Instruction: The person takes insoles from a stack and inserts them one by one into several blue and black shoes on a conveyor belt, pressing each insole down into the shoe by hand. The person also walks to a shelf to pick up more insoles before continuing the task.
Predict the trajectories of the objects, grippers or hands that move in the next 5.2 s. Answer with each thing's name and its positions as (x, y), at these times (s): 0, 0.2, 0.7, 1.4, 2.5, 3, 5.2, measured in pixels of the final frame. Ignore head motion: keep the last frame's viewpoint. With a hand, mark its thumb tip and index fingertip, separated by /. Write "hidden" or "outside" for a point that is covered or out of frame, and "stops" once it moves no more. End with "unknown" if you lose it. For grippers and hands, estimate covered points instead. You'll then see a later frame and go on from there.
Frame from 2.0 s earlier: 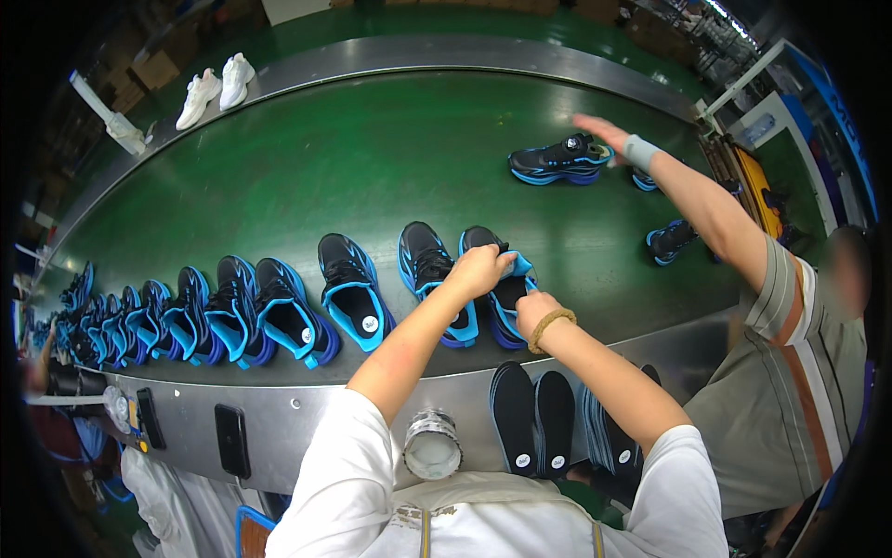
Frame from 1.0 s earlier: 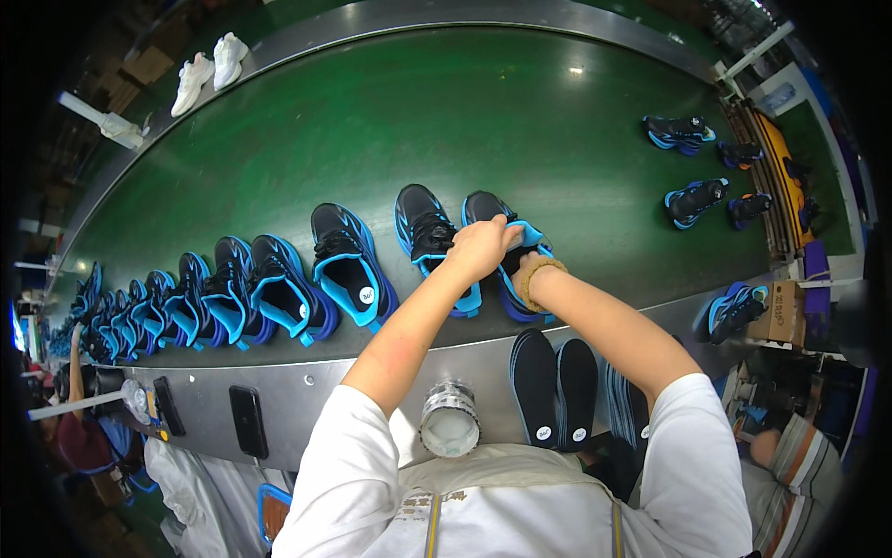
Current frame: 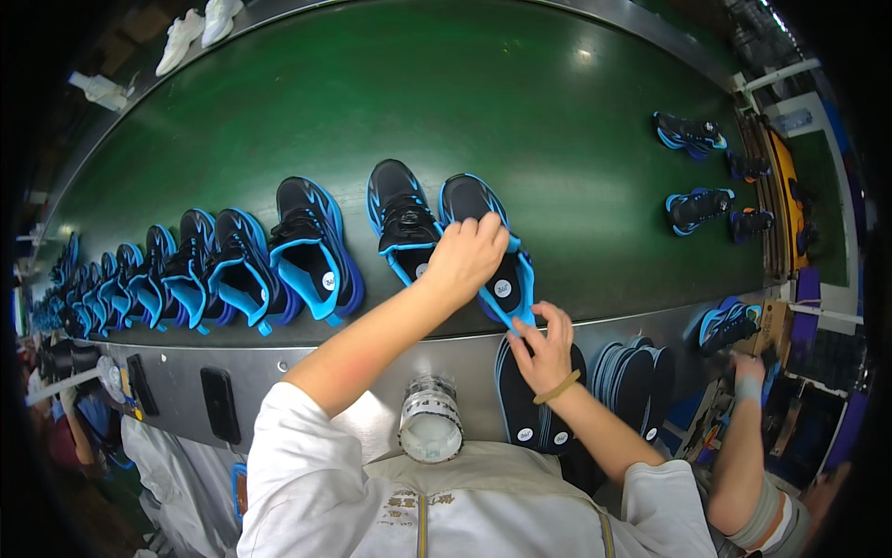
black and blue sneaker: (486, 248) (485, 257) (473, 239) (451, 228) stops
black and blue sneaker: hidden (687, 249) (687, 249) (663, 235) (556, 228) (558, 228) (524, 230)
black insole: (517, 393) (517, 393) (535, 394) (535, 377) (559, 231) (561, 234) (532, 242)
left hand: (488, 255)/(491, 245) (481, 267)/(482, 261) (463, 195)/(464, 191) (644, 226)/(639, 197) (554, 199)/(532, 223) (565, 210)/(541, 194) (530, 203)/(523, 204)
right hand: (512, 338)/(516, 324) (500, 351)/(504, 334) (512, 370)/(520, 341) (520, 428)/(539, 407) (554, 253)/(555, 250) (553, 264)/(556, 259) (576, 364)/(585, 340)

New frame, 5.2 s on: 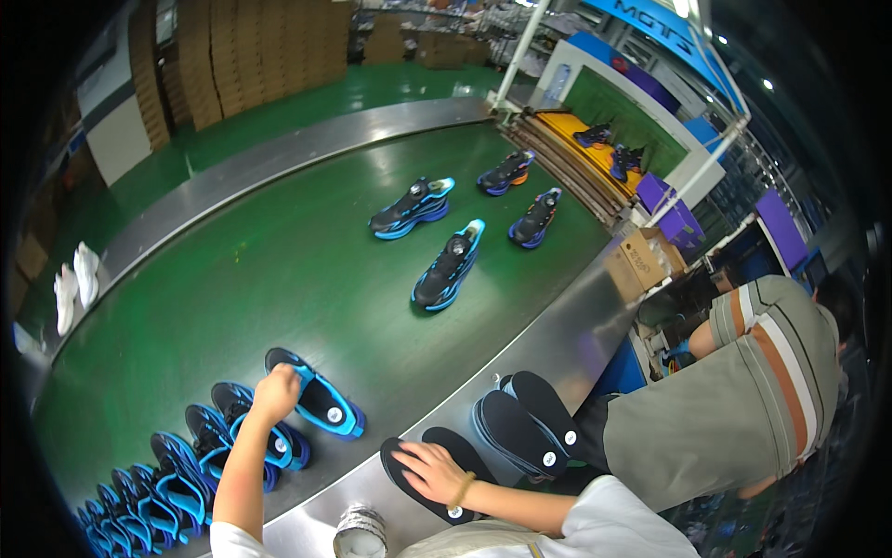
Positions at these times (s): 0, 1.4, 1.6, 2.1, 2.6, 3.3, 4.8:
black and blue sneaker: (569, 320) (569, 320) (569, 320) (569, 320) (569, 320) (569, 320) (379, 327)
black insole: (460, 453) (460, 453) (460, 453) (466, 450) (469, 445) (487, 442) (386, 339)
clear jar with label: (361, 534) (366, 514) (367, 517) (353, 508) (351, 535) (398, 519) (398, 519)
left hand: (292, 377)/(291, 380) (381, 524)/(374, 508) (382, 526)/(375, 513) (373, 528)/(344, 498) (368, 545)/(337, 517) (354, 381)/(348, 366) (363, 320)/(361, 313)
right hand: (408, 473)/(397, 453) (475, 484)/(483, 448) (476, 481)/(483, 446) (476, 480)/(482, 445) (479, 476)/(486, 440) (502, 457)/(502, 454) (387, 358)/(387, 355)

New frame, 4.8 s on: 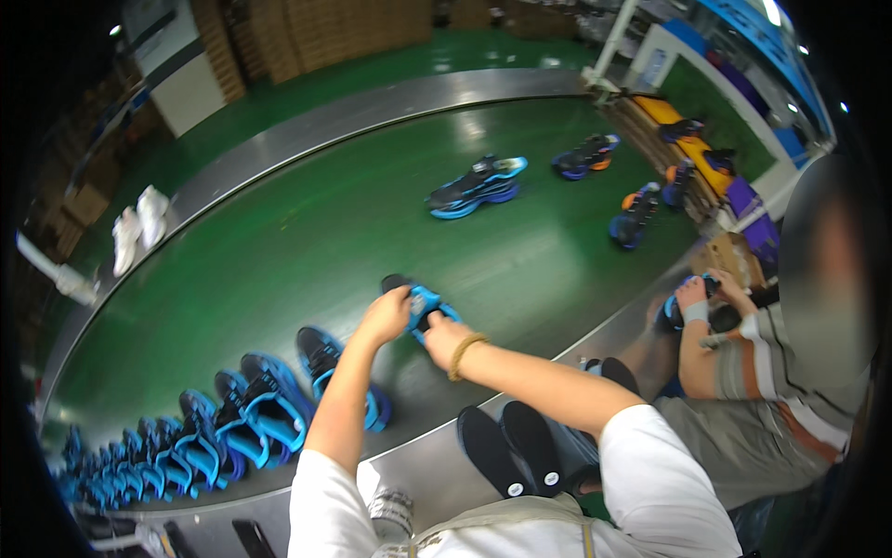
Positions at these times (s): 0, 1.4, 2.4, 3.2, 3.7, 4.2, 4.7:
black and blue sneaker: (422, 310) (410, 328) stops
black insole: (431, 321) (415, 334) (430, 339) stops
left hand: (406, 299)/(405, 290) (395, 308)/(389, 304) (412, 333)/(407, 322) (387, 324)/(384, 314) (506, 374)/(504, 384) (514, 424)/(513, 416) (505, 437)/(499, 434)
right hand: (431, 342)/(431, 338) (381, 329)/(379, 325) (469, 388)/(469, 384) (594, 417)/(609, 389) (523, 380)/(532, 353) (576, 170)/(607, 160) (634, 201)/(658, 218)

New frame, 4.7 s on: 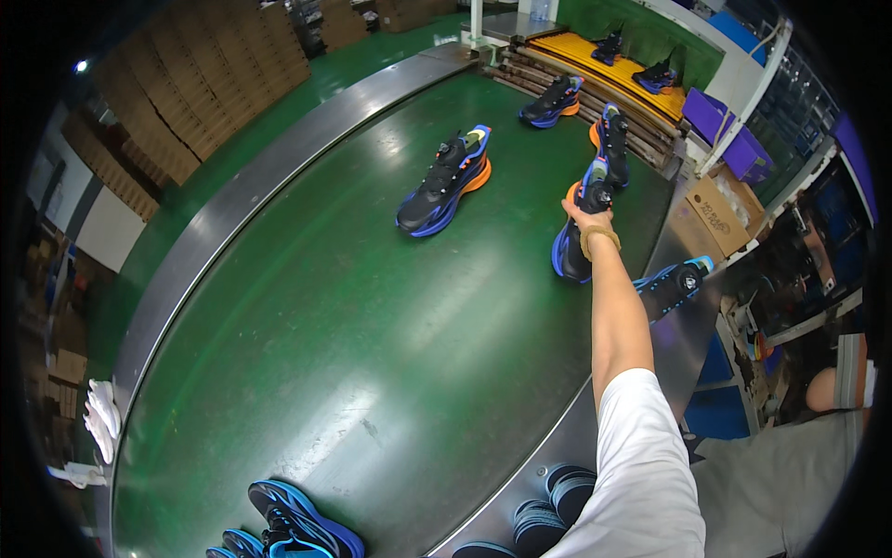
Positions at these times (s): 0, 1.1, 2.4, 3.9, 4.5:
black and blue sneaker: (304, 523) (304, 523) (304, 523) (304, 523) (293, 545)
black and blue sneaker: hidden (487, 291) (487, 291) (503, 277) (325, 509)
black, purple and orange sneaker: (581, 223) (443, 408) (454, 416) (679, 320) (679, 320)
left hand: outside (428, 330)/(405, 313) (437, 407)/(407, 392) outside (259, 535)/(249, 528)
right hand: (558, 206)/(604, 211) (462, 405)/(490, 392) (509, 470)/(504, 419) (533, 307)/(530, 293) outside/(466, 541)

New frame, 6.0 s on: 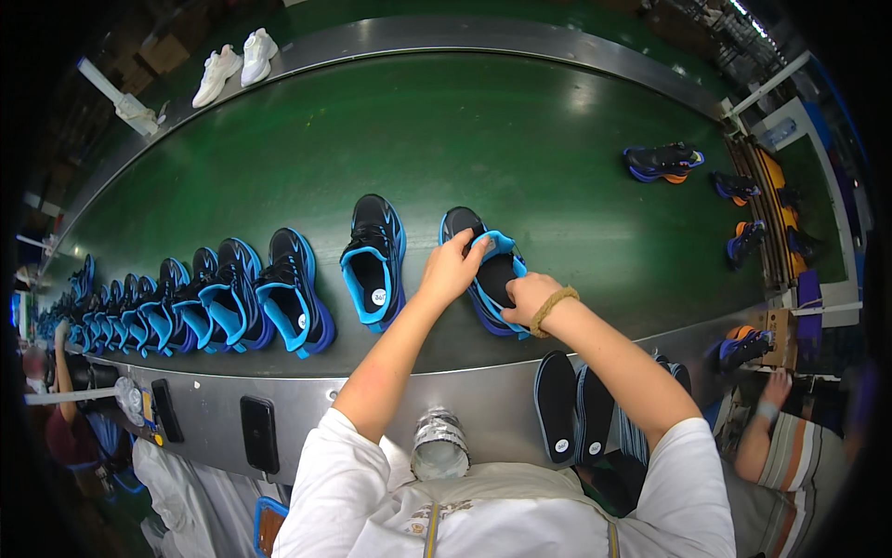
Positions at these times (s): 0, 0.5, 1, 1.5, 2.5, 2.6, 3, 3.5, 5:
black and blue sneaker: (484, 271) (483, 272) (482, 273) (479, 277) (479, 269) (479, 271) (470, 275) (461, 274) (461, 274)
black and blue sneaker: (628, 241) (628, 241) (628, 241) (628, 241) (628, 241) (628, 241) (628, 241) (560, 259) (562, 272)
left hand: (485, 241)/(470, 243) (479, 242)/(470, 255) (478, 246)/(470, 249) (485, 244)/(469, 226) (487, 261)/(479, 238) (487, 276)/(483, 255) (452, 260)/(446, 250) (440, 216)/(436, 231) (574, 248)/(551, 262)
right hand: (505, 313)/(517, 296) (492, 296)/(495, 296) (501, 305)/(496, 293) (503, 313)/(500, 306) (500, 328)/(505, 310) (511, 345)/(516, 334) (624, 296)/(645, 279) (563, 332)/(577, 307) (583, 309)/(586, 304)

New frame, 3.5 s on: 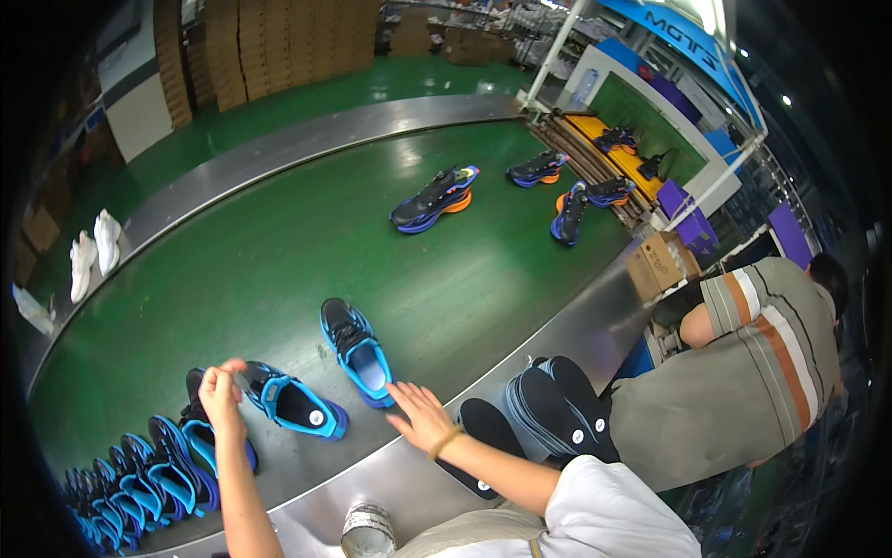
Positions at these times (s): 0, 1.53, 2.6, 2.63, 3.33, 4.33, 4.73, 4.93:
black and blue sneaker: (357, 352) (369, 360) (370, 364) (371, 364) (367, 367) (356, 379) stops
clear jar with label: (368, 531) (368, 531) (368, 531) (368, 531) (368, 531) (407, 498) (424, 504) (424, 504)
stack of black insoles: (560, 409) (560, 409) (560, 409) (560, 409) (560, 409) (566, 378) (557, 381) (555, 381)
left hand: (230, 371)/(233, 384) (360, 337)/(354, 356) (359, 344)/(342, 337) (360, 345)/(341, 335) (373, 378)/(370, 375) (421, 507)/(412, 493) (568, 406)/(537, 422) (565, 388)/(556, 395)
right hand: (396, 413)/(396, 385) (404, 384)/(408, 376) (401, 388)/(390, 379) (402, 388)/(388, 379) (424, 416)/(420, 402) (598, 375)/(594, 369) (584, 369)/(568, 379) (587, 370)/(572, 376)

